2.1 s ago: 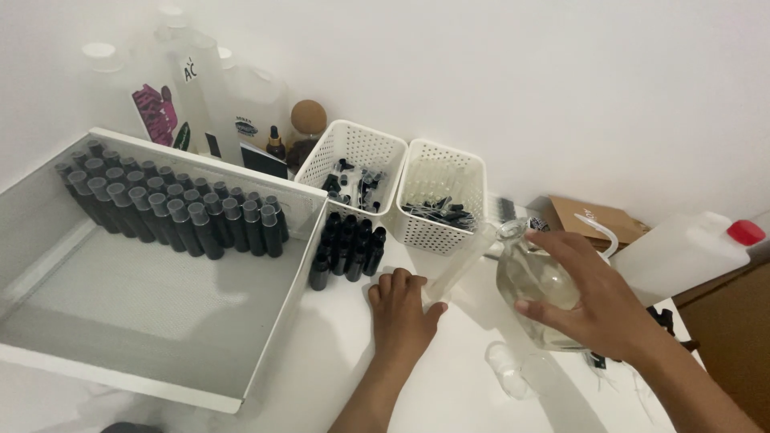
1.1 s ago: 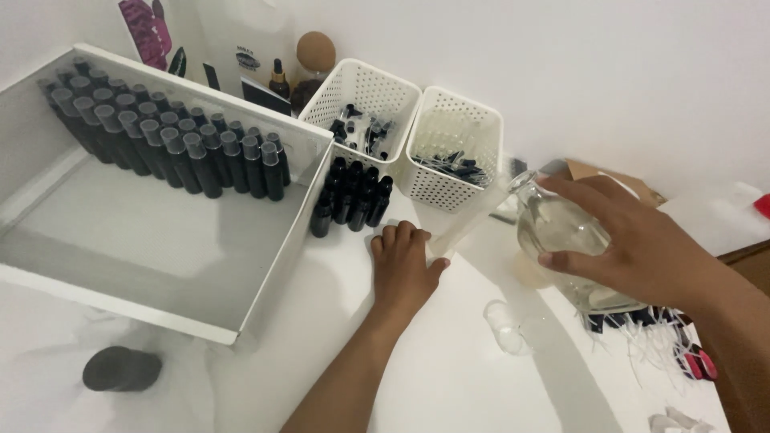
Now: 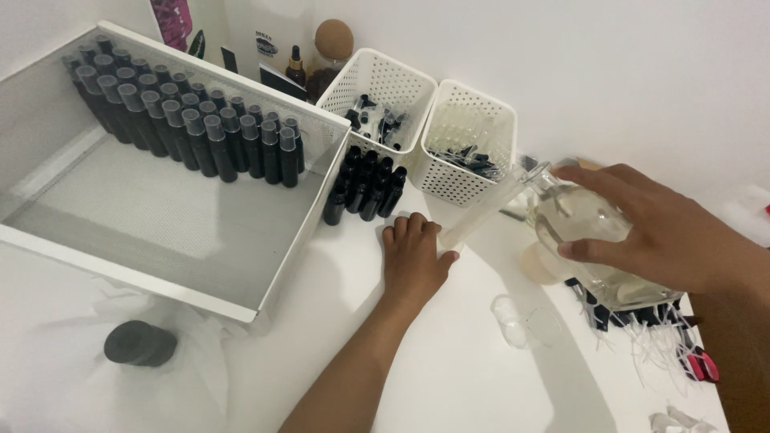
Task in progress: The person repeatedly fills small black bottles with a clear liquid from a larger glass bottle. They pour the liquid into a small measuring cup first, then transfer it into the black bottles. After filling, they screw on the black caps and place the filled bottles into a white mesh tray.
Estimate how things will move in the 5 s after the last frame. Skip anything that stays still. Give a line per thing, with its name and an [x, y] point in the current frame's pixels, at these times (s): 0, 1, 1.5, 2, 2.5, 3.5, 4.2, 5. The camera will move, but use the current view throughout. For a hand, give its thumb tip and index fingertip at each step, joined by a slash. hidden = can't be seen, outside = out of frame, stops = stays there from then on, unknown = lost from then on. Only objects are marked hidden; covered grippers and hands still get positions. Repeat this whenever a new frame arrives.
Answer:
clear glass bottle of pale liquid: [587, 236] [576, 241] [522, 236] [519, 223] [526, 217] stops
plastic squeeze wash bottle: [617, 224] [617, 224] [617, 224] [617, 224] [617, 224] [619, 260] [631, 260] [633, 259]
right hand: [566, 253]/[556, 167] [559, 256]/[557, 174] [510, 252]/[552, 198] [515, 232]/[554, 194] [534, 236]/[591, 190] [594, 277]/[638, 218] [606, 276]/[653, 219] [610, 276]/[656, 219]

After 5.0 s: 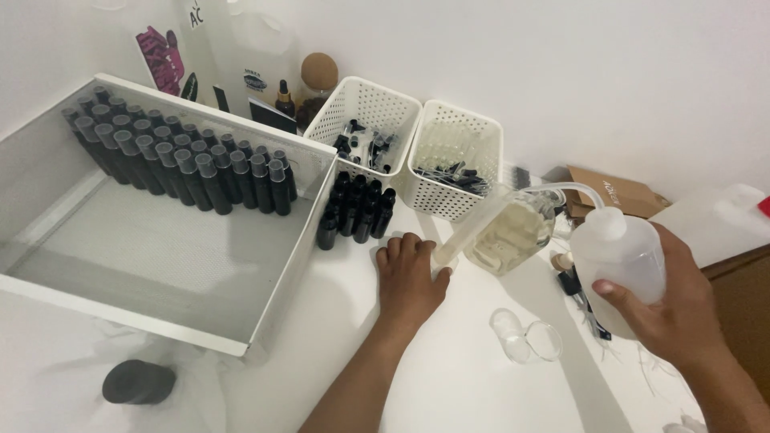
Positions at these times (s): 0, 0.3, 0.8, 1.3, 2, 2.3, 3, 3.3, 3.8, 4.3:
plastic squeeze wash bottle: [617, 271] [613, 269] [610, 270] [603, 270] [584, 234] stops
clear graduated cylinder: [473, 225] [473, 225] [473, 225] [473, 225] [473, 225] [473, 225] [481, 220] [515, 235] [515, 244] [513, 243]
small clear measuring cup: [531, 340] [531, 340] [531, 340] [531, 340] [531, 340] [531, 340] [436, 243] [433, 242] [454, 252] [454, 252]
left hand: [447, 271]/[432, 251] [447, 271]/[432, 254] [448, 272]/[432, 253] [448, 272]/[433, 251] [428, 247]/[433, 253] [423, 245]/[441, 263] [457, 252]/[427, 220] [446, 244]/[427, 221] [472, 266]/[447, 231] [471, 266]/[447, 232]
right hand: [603, 286]/[644, 226] [600, 285]/[641, 224] [599, 286]/[636, 224] [587, 289]/[627, 227] [599, 265]/[652, 243] [541, 362]/[540, 320] [492, 222]/[514, 194] [530, 222]/[519, 200] [523, 248]/[505, 244] [524, 245]/[507, 242]

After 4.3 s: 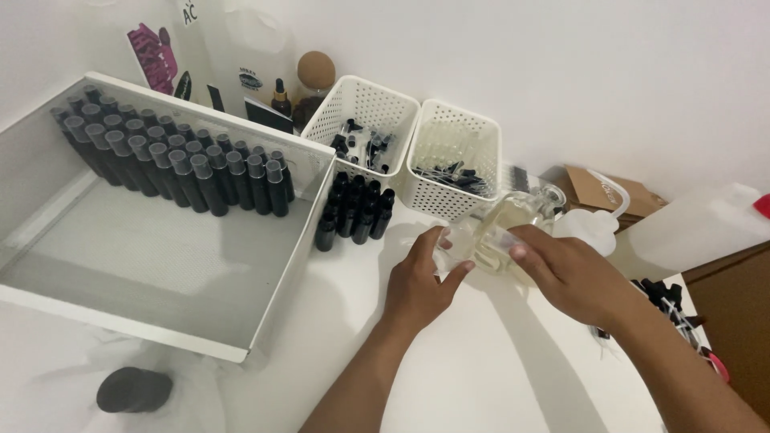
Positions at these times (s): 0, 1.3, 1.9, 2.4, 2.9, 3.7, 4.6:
clear graduated cylinder: [510, 242] [504, 239] [506, 236] [507, 236] [508, 235] [481, 251] [480, 209]
small clear measuring cup: [451, 251] [454, 252] [456, 252] [456, 253] [454, 254] [453, 252] [426, 243]
left hand: [469, 266]/[444, 232] [472, 268]/[445, 237] [473, 269]/[446, 236] [474, 269]/[447, 237] [473, 270]/[447, 238] [461, 267]/[452, 236] [445, 255]/[413, 226]
right hand: [522, 245]/[505, 241] [511, 244]/[508, 249] [515, 243]/[517, 253] [516, 242]/[514, 247] [516, 241]/[514, 247] [489, 258]/[499, 250] [482, 203]/[499, 195]

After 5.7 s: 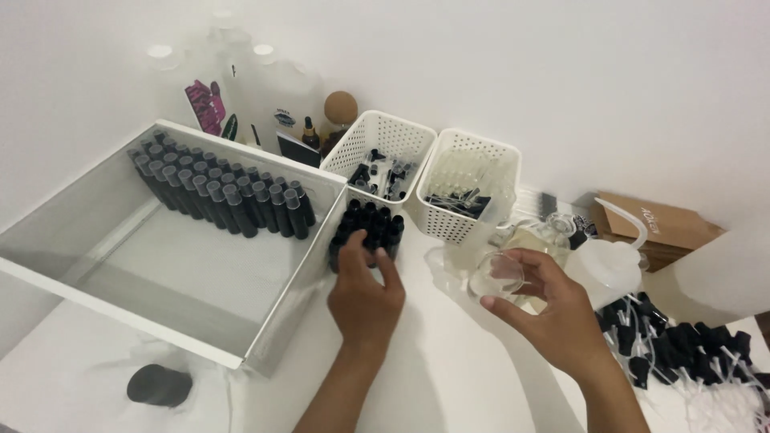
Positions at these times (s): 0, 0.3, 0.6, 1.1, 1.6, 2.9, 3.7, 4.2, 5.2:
small clear measuring cup: [497, 277] [500, 274] [493, 277] [494, 272] [497, 260] [489, 267] stops
small black bottle: [338, 256] [340, 251] [353, 258] [428, 283] [430, 275] [448, 279] stops
left hand: [378, 253]/[362, 233] [351, 252]/[332, 241] [360, 256]/[358, 253] [430, 275]/[419, 256] [444, 279]/[426, 253] [448, 285]/[446, 264] [443, 287]/[447, 265] stops
right hand: [486, 301]/[503, 257] [495, 296]/[515, 253] [492, 303]/[510, 254] [488, 296]/[508, 246] [493, 283]/[523, 237] [483, 277]/[487, 237] [494, 281]/[484, 240] stops

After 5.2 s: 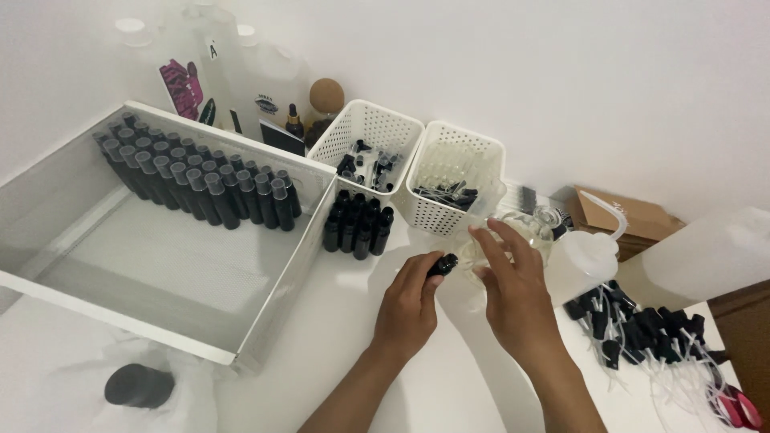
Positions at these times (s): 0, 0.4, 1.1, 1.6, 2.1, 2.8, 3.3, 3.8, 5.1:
small clear measuring cup: [474, 256] [474, 255] [473, 257] [476, 258] [479, 258] [494, 256] [508, 368] stops
small black bottle: [439, 267] [440, 267] [441, 267] [442, 268] [443, 268] [426, 261] [422, 258] [418, 259] [428, 266]
black spray cap with dip tube: hidden hidden hidden hidden hidden hidden hidden [601, 325] [555, 240]
left hand: [434, 275]/[441, 253] [434, 275]/[441, 253] [435, 275]/[443, 254] [436, 276]/[444, 255] [437, 276]/[444, 256] [427, 272]/[425, 247] [429, 269]/[420, 246] [424, 271]/[416, 246] [434, 276]/[429, 254]
right hand: [487, 270]/[474, 233] [486, 268]/[471, 232] [490, 270]/[469, 234] [489, 269]/[468, 235] [495, 271]/[465, 239] [481, 275]/[509, 231] [502, 396]/[507, 355] [581, 323]/[580, 303] [554, 247]/[572, 233]

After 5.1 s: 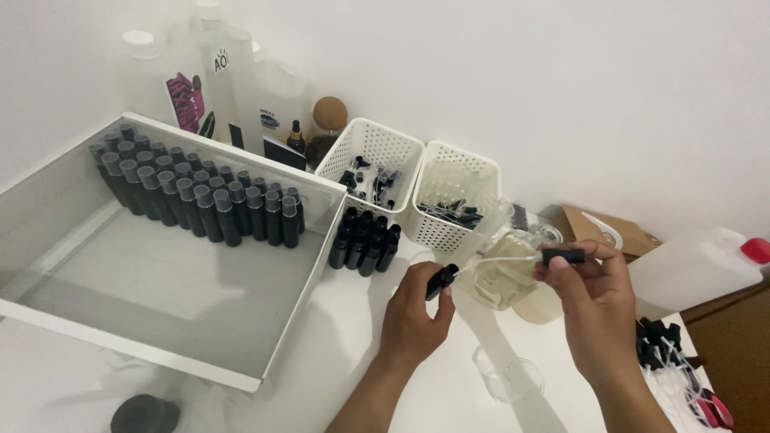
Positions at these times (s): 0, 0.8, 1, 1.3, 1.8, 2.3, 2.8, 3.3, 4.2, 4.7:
small black bottle: [439, 281] [445, 283] [444, 281] [443, 283] [433, 286] [426, 284] [429, 277] [434, 278] [438, 282] [429, 293]
black spray cap with dip tube: [562, 256] [492, 273] [484, 264] [467, 265] [448, 275] [445, 267] [444, 263] [449, 268] [453, 269] [447, 275]
right hand: [561, 262]/[577, 249] [491, 288]/[490, 266] [484, 275]/[482, 257] [465, 275]/[457, 262] [436, 260]/[459, 291] [439, 269]/[432, 270] [445, 271]/[435, 265] [447, 277]/[433, 271] [448, 278]/[444, 275] [443, 275]/[448, 278]

